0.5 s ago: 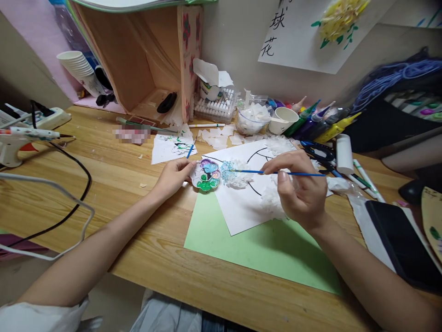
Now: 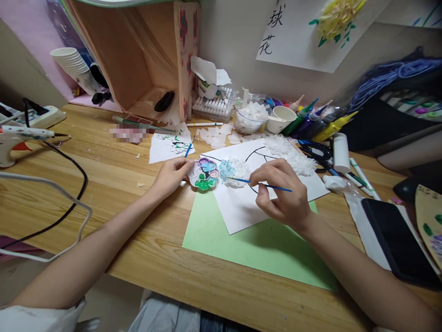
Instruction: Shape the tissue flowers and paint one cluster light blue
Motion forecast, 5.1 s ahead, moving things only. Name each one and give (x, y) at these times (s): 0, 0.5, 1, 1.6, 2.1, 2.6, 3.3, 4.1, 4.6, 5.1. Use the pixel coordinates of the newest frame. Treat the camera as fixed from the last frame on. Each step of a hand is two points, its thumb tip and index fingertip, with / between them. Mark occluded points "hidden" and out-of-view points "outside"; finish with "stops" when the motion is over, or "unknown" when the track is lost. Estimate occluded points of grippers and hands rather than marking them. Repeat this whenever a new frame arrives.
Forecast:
thin blue paintbrush: (258, 184) (256, 187) (264, 183) (267, 183) (264, 181) (249, 177) (263, 162) (266, 173) (270, 171) (265, 174)
right hand: (262, 185)/(254, 189) (259, 187)/(250, 191) (261, 183)/(253, 187) (265, 182)/(257, 186) (266, 182)/(257, 186) (250, 182)/(239, 179) (275, 156)/(260, 162) (272, 168)/(259, 177) (275, 166)/(260, 175) (270, 172)/(256, 178)

